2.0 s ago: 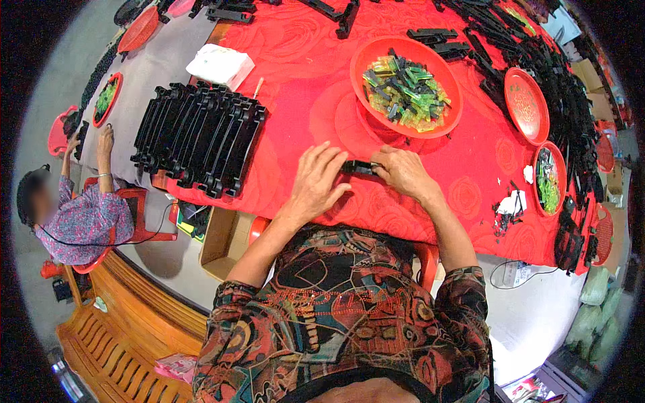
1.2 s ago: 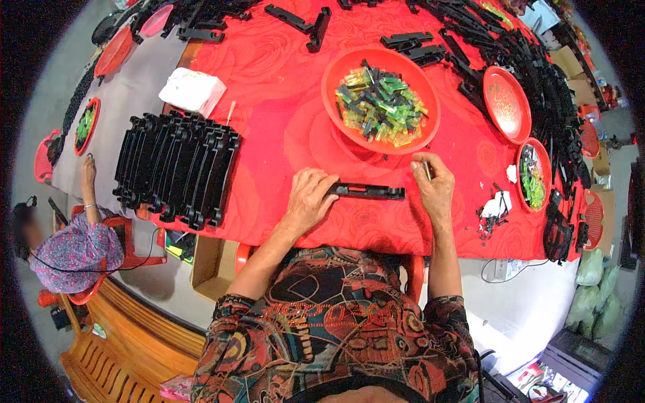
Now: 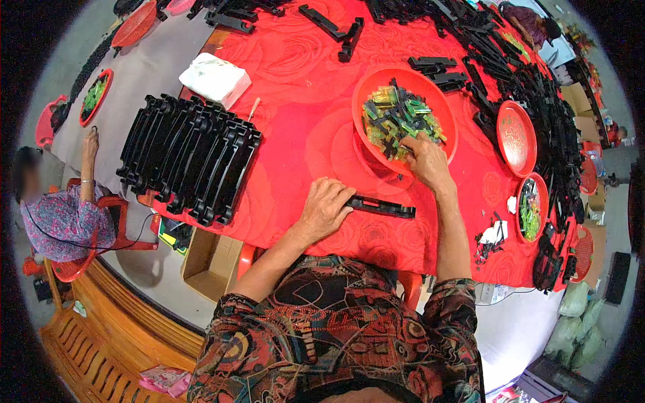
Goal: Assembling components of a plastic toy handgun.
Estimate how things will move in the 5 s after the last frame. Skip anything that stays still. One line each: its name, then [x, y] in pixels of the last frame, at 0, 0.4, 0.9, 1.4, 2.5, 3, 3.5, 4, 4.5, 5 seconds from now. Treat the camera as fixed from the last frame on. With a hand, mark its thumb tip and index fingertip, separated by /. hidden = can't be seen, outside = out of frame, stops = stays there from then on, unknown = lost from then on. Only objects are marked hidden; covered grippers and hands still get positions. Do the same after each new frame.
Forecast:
long black plastic toy gun slide: [369, 205] [369, 205] [357, 221] [364, 223] [362, 223] [367, 223] [362, 223] stops
thin metal pressing tool: [408, 150] [404, 180] [395, 223] [382, 230] hidden hidden [368, 221] [364, 218] [365, 218] [433, 221]
translucent green plastic insert: hidden hidden [376, 220] [364, 220] [363, 220] [365, 219] hidden hidden hidden [362, 220]
left hand: [349, 210]/[352, 191] [349, 210]/[353, 191] [342, 227]/[347, 208] [348, 230]/[353, 219] [350, 228]/[355, 220] [348, 227]/[353, 219] [348, 227]/[352, 220] [348, 229]/[353, 223] [348, 228]/[353, 222] [341, 230]/[344, 209]
right hand: [408, 156]/[406, 144] [407, 153]/[411, 143] [388, 220]/[388, 213] [373, 225]/[379, 224] [366, 237]/[369, 221] [437, 217]/[405, 205] [401, 208]/[387, 197] [392, 211]/[377, 203] [397, 207]/[381, 200] [427, 216]/[431, 209]

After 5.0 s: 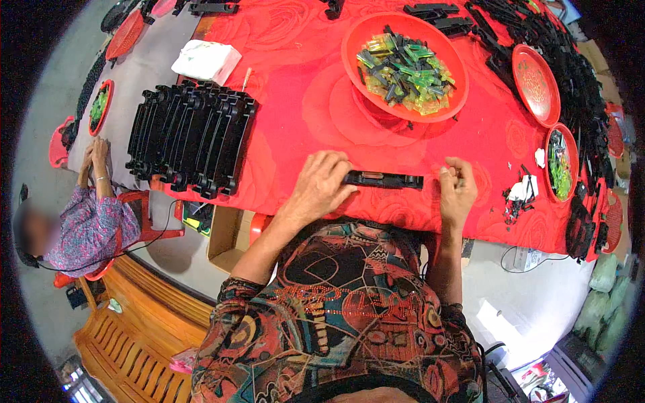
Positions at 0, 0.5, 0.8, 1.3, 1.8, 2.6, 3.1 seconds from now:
thin metal pressing tool: [453, 173] [423, 179] [445, 166] [429, 105] [418, 140] [393, 205] [400, 199]
left hand: [351, 189]/[350, 165] [333, 179]/[337, 159] [350, 183]/[352, 152] [358, 180]/[362, 173] [365, 176]/[364, 163] [358, 183]/[357, 191] [366, 197]/[361, 210]
right hand: [445, 168]/[448, 160] [414, 174]/[420, 172] [441, 160]/[441, 151] [425, 103]/[423, 95] [404, 90]/[400, 81] [381, 200]/[382, 188] [383, 200]/[390, 199]

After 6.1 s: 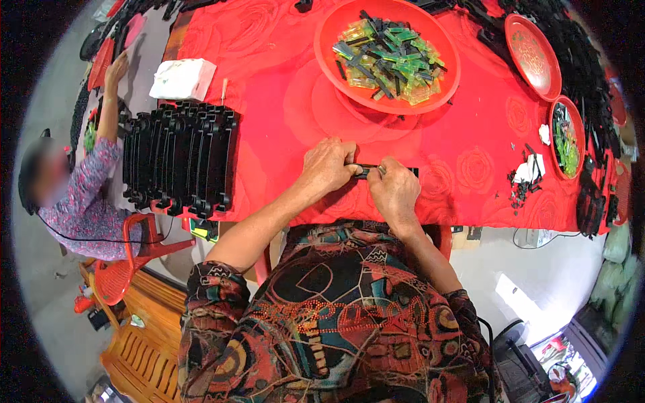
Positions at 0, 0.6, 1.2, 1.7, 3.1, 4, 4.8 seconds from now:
thin metal pressing tool: [381, 170] [384, 170] [387, 171] [420, 165] [435, 153] [399, 168] [387, 171]
right hand: [376, 169]/[384, 174] [421, 151]/[407, 161] [422, 150]/[412, 145] [404, 156]/[401, 149] [385, 165]/[393, 155] [447, 133]/[424, 146] [432, 142]/[407, 151]

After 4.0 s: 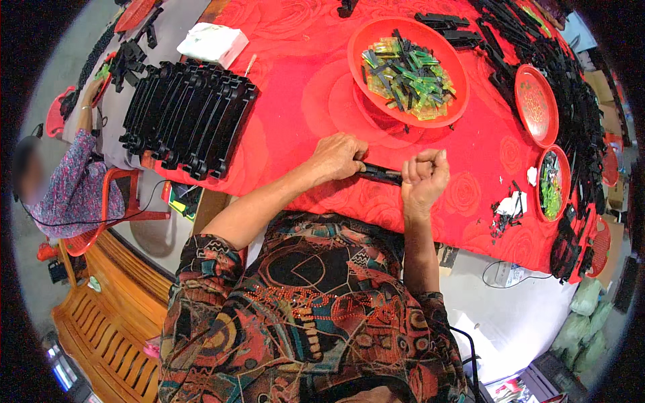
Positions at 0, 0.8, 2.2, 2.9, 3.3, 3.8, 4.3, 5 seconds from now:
long black plastic toy gun slide: [372, 172] [369, 175] [364, 169] [339, 177] [343, 165] [358, 162] [362, 179] [361, 179]
thin metal pressing tool: [395, 173] [384, 175] [432, 183] [419, 162] [418, 171] [415, 183] [413, 196] [378, 183]
left hand: [361, 168]/[353, 158] [356, 170]/[346, 161] [357, 168]/[347, 155] [343, 173]/[335, 167] [321, 155]/[333, 148] [341, 169]/[341, 161] [344, 184]/[346, 177] [354, 187]/[358, 175]
right hand: [445, 151]/[423, 158] [429, 157]/[405, 160] [383, 178]/[386, 160] [368, 166]/[363, 147] [379, 158]/[384, 139] [410, 175]/[410, 172] [449, 182]/[437, 174] [415, 171]/[398, 168]

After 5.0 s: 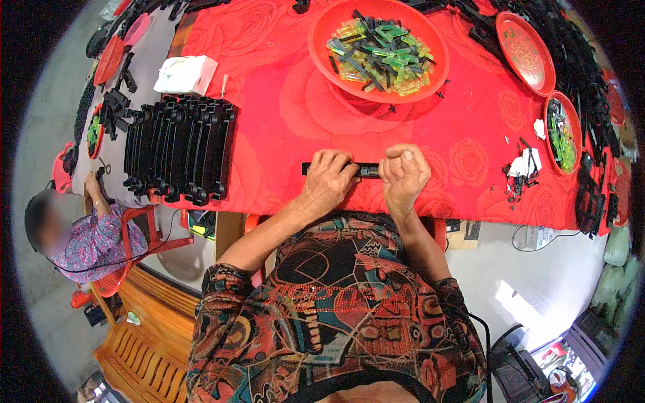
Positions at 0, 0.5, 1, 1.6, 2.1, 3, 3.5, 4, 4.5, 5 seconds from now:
thin metal pressing tool: [373, 171] [376, 175] [381, 174] [386, 172] [378, 171] [374, 171] [374, 174] [385, 175] stops
right hand: [408, 151]/[391, 152] [420, 148]/[401, 143] [410, 138]/[395, 136] [406, 148]/[396, 142] [425, 141]/[406, 142] [419, 136]/[399, 140] [418, 139]/[399, 144] [427, 143]/[409, 146] [385, 178]/[383, 170] [386, 175]/[379, 170]

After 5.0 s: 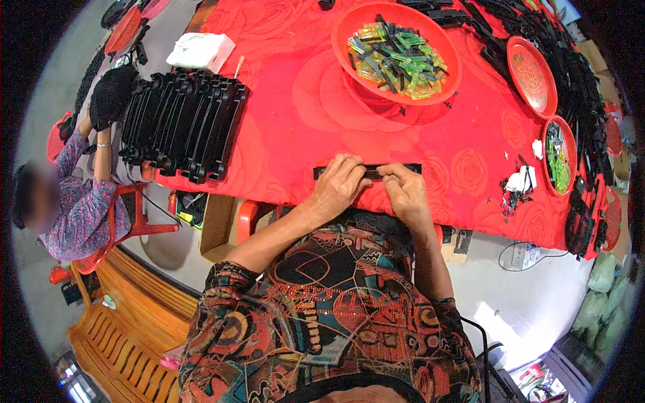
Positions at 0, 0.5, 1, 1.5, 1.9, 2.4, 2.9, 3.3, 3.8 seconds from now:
long black plastic toy gun slide: [368, 171] [367, 172] [366, 172] [367, 171] [364, 171] [362, 193] [337, 213] [343, 214] [353, 235]
thin metal pressing tool: [387, 174] [385, 173] [374, 179] [404, 177] [429, 176] [416, 206] hidden hidden hidden
translucent green plastic insert: hidden hidden hidden hidden hidden hidden [333, 220] [339, 219] [343, 253]
left hand: [363, 183]/[362, 171] [362, 182]/[360, 171] [363, 181]/[360, 172] [363, 181]/[360, 171] [357, 184]/[352, 171] [342, 212]/[334, 203] [314, 215]/[342, 215] [318, 212]/[348, 214] [328, 240]/[336, 239]
right hand: [390, 175]/[383, 170] [430, 149]/[413, 144] [403, 150]/[385, 150] [414, 146]/[394, 147] [486, 160]/[469, 151] [464, 183]/[459, 160] [373, 214]/[362, 175] [363, 206]/[350, 186] [374, 251]/[369, 200]

